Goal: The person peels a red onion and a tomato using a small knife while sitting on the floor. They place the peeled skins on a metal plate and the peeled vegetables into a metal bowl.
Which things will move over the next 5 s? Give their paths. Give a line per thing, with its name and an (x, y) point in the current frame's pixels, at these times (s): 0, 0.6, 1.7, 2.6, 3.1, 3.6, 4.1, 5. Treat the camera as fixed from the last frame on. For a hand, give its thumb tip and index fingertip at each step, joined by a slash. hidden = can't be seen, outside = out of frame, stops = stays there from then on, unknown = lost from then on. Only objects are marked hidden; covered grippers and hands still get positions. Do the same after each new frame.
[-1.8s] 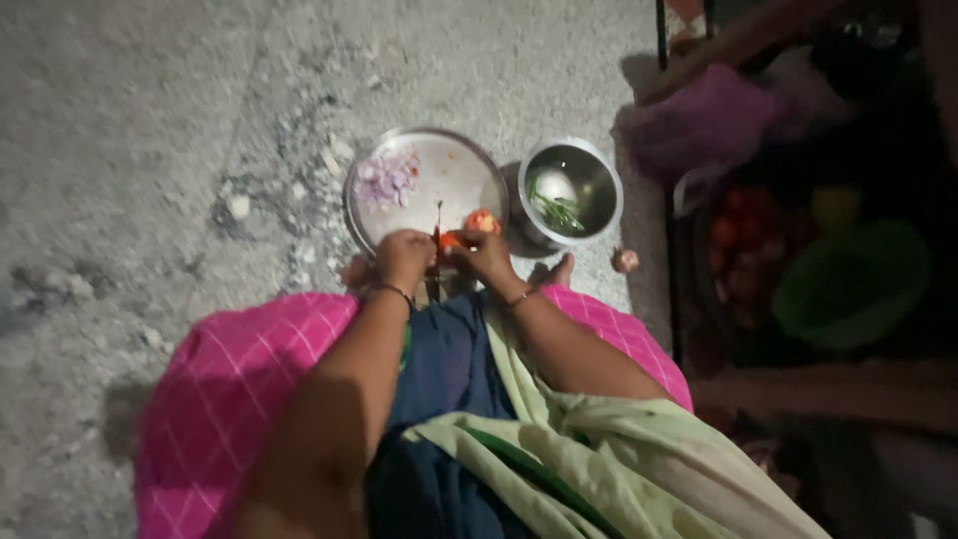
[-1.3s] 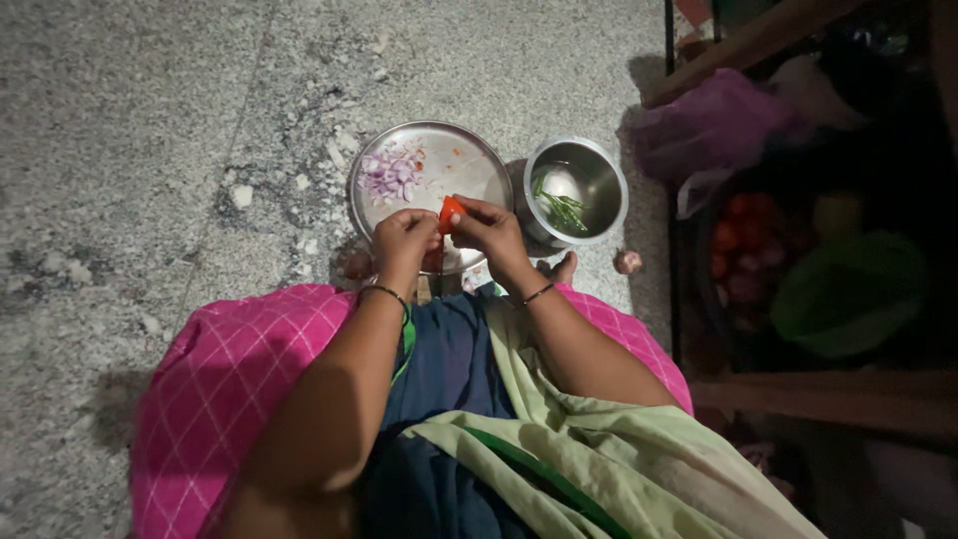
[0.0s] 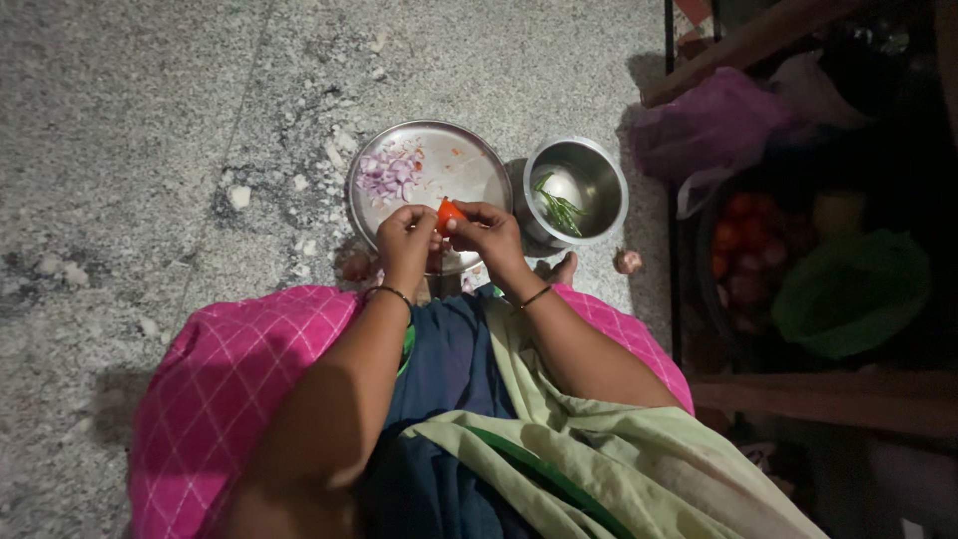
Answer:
red tomato piece: (449, 216) (445, 227) (438, 228) (443, 219) (435, 223) (441, 226) (444, 235) (440, 226)
left hand: (431, 213)/(434, 217) (430, 232)/(430, 233) (426, 227)/(428, 232) (432, 237)/(433, 236) (423, 222)/(426, 228) (434, 225)/(436, 234) (434, 233)/(430, 237) (435, 224)/(435, 229)
right hand: (454, 223)/(453, 209) (448, 234)/(452, 224) (445, 226)/(444, 220) (449, 235)/(454, 224) (445, 233)/(444, 222) (453, 227)/(450, 219) (451, 234)/(449, 231) (450, 225)/(446, 221)

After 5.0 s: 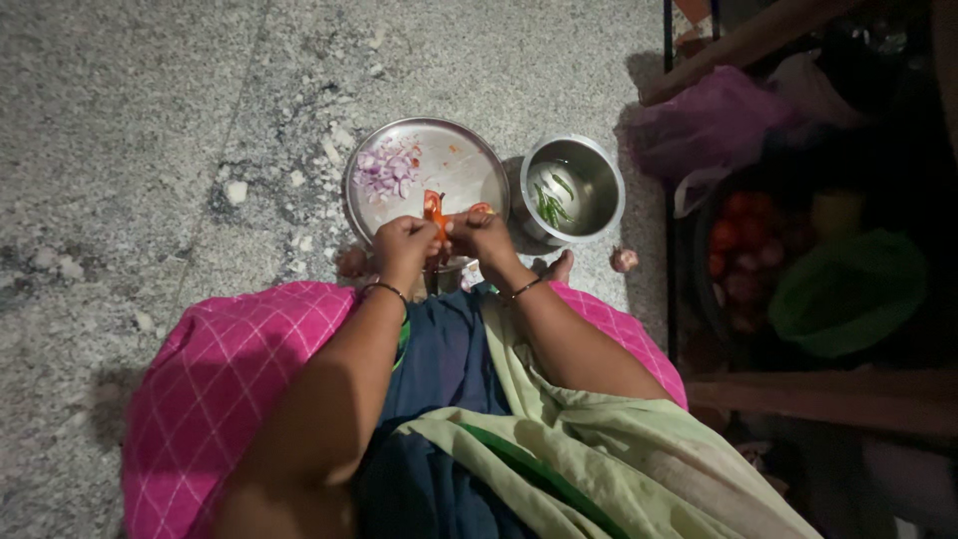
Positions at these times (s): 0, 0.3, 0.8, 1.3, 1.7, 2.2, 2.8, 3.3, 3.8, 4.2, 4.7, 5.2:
red tomato piece: (440, 226) (446, 240) (435, 214) (448, 238) (439, 212) (437, 242) (428, 235) (437, 248) stops
red tomato half: (481, 213) (481, 213) (481, 213) (481, 213) (481, 213) (481, 213) (477, 223) (475, 231) (476, 215) (468, 218) (459, 225) (456, 222)
left hand: (435, 224)/(435, 229) (434, 232)/(435, 236) (432, 222)/(430, 222) (434, 229)/(433, 230) (436, 221)/(433, 217) (436, 239)/(436, 234) (425, 229)/(433, 204) (423, 230)/(436, 191) (425, 223)/(432, 201) (445, 219)/(447, 209) (439, 223)/(441, 223) (437, 221)/(438, 221)
right hand: (450, 225)/(446, 222) (450, 232)/(447, 227) (447, 220)/(441, 214) (449, 231)/(444, 225) (447, 222)/(444, 214) (451, 244)/(451, 240) (467, 229)/(465, 216) (473, 238)/(473, 219) (471, 241)/(481, 190) (464, 227)/(469, 205) (459, 237)/(466, 204) (453, 233)/(462, 211)

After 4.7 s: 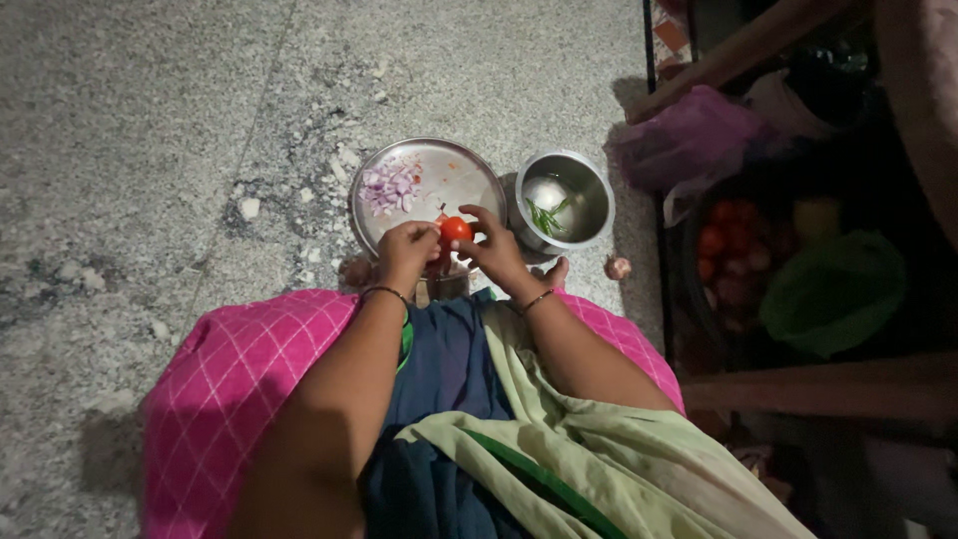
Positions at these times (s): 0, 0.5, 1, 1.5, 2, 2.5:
red tomato half: (455, 232) (452, 229) (452, 238) (445, 236) (449, 251) (448, 242)
left hand: (435, 231)/(437, 231) (434, 228)/(434, 228) (428, 239)/(424, 235) (429, 237)/(431, 239) (433, 253)/(433, 255) (423, 248)/(422, 243)
right hand: (456, 243)/(461, 211) (450, 240)/(458, 218) (450, 251)/(455, 233) (449, 241)/(450, 230) (447, 256)/(455, 244) (447, 255)/(452, 235)

